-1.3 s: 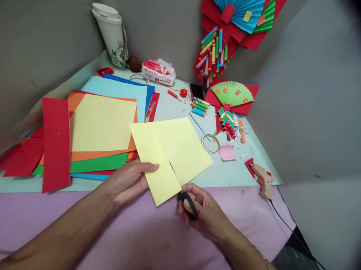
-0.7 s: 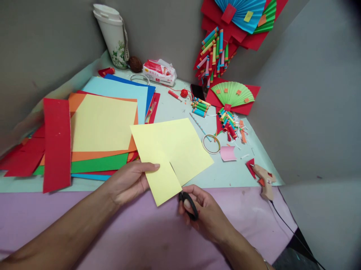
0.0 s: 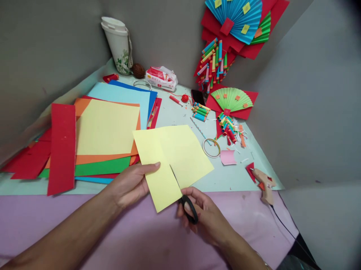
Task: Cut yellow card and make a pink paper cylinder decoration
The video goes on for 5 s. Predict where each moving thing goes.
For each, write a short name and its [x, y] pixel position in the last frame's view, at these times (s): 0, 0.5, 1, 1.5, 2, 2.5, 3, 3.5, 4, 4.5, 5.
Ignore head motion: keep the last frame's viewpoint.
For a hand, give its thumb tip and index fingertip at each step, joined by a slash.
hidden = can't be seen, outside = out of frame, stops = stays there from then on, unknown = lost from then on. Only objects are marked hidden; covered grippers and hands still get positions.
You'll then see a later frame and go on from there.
black-handled scissors: [185, 199] [184, 196] [184, 197] [185, 196] [184, 194] [184, 194] [184, 193] [184, 192] stops
right hand: [182, 203]/[180, 196] [182, 202]/[178, 194] [183, 202]/[177, 194] [181, 199]/[177, 192] [179, 200]/[175, 192] [179, 198]/[175, 190] [180, 195]/[175, 189] stops

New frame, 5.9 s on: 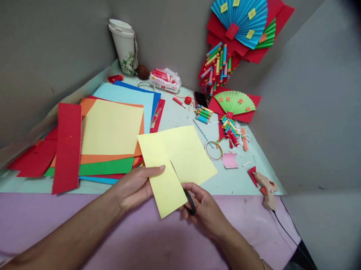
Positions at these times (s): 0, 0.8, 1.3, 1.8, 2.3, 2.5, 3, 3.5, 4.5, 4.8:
black-handled scissors: [185, 192] [184, 193] [184, 192] [183, 191] [183, 190] [183, 190] [183, 190] [182, 189] [181, 186] [180, 185]
right hand: [181, 197]/[177, 191] [180, 195]/[176, 191] [180, 194]/[175, 191] [178, 193]/[175, 188] [178, 192]/[174, 188] [178, 193]/[174, 189] [178, 195]/[175, 189] [178, 193]/[175, 188] [179, 188]/[173, 184] [179, 187]/[173, 185]

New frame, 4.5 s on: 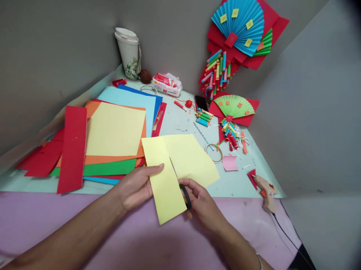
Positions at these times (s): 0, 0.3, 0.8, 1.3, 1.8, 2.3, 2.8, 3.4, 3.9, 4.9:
folded yellow card: [165, 176] [164, 176] [163, 177] [163, 179] [163, 179] [164, 180] [164, 181] [163, 181] [164, 183] [164, 184]
black-handled scissors: [182, 187] [181, 187] [181, 189] [181, 188] [182, 189] [180, 185] [179, 185] [178, 185] [178, 183] [177, 180]

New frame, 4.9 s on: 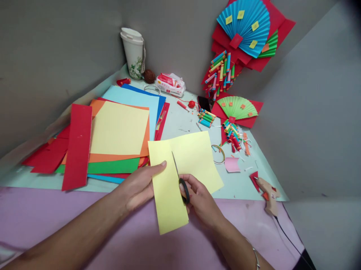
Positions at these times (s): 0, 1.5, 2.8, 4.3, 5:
black-handled scissors: [180, 180] [179, 178] [178, 174] [178, 171] [177, 171]
left hand: [171, 165]/[177, 166] [172, 164]/[177, 166] [171, 165]/[178, 169] [172, 166]/[178, 166] [166, 158]/[177, 163]
right hand: [178, 184]/[175, 181] [177, 180]/[173, 177] [174, 177]/[172, 174] [175, 172]/[172, 171] [176, 172]/[174, 171]

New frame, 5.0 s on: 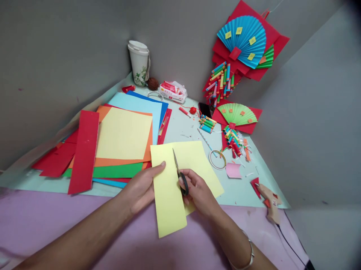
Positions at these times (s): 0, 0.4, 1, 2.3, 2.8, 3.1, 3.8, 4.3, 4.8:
folded yellow card: [168, 187] [168, 188] [169, 189] [169, 189] [168, 188] [164, 179] [162, 171] [164, 175] [167, 175]
squarish yellow card piece: hidden hidden hidden hidden [198, 170] [198, 170] [198, 177] [185, 141] [190, 140]
black-handled scissors: [180, 175] [179, 173] [179, 173] [179, 169] [180, 165] [193, 156] [194, 163] [188, 132] [207, 172]
left hand: [170, 163]/[179, 168] [170, 165]/[178, 168] [170, 165]/[178, 168] [171, 165]/[180, 169] [170, 163]/[180, 166] [168, 161]/[174, 160] [168, 161]/[170, 151] [168, 160]/[167, 155] [171, 167]/[170, 156]
right hand: [179, 177]/[176, 176] [178, 175]/[175, 175] [178, 175]/[175, 174] [177, 170]/[175, 170] [179, 166]/[177, 166] [193, 162]/[192, 153] [184, 185]/[194, 161] [184, 141]/[190, 127] [197, 185]/[199, 166]

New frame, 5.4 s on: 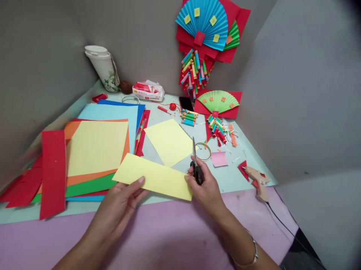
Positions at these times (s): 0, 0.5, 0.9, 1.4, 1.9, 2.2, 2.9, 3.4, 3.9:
folded yellow card: [155, 178] [159, 176] [157, 173] [161, 174] [161, 176] stops
black-handled scissors: [196, 164] [195, 163] [209, 174] [213, 183] [216, 182] [215, 181] [209, 181] stops
left hand: [147, 178]/[144, 180] [147, 199]/[156, 182] [176, 185]/[174, 168] [182, 179]/[179, 165] [180, 178]/[181, 163] [180, 179]/[183, 165] [180, 180]/[184, 170] [182, 186]/[186, 174] [185, 205]/[187, 174]
right hand: [188, 177]/[191, 159] [191, 172]/[194, 154] [213, 181]/[206, 169] [220, 197]/[214, 178] [225, 194]/[217, 178] [224, 192]/[216, 177] [220, 192]/[207, 181] [212, 200]/[210, 186] [214, 193]/[209, 182]

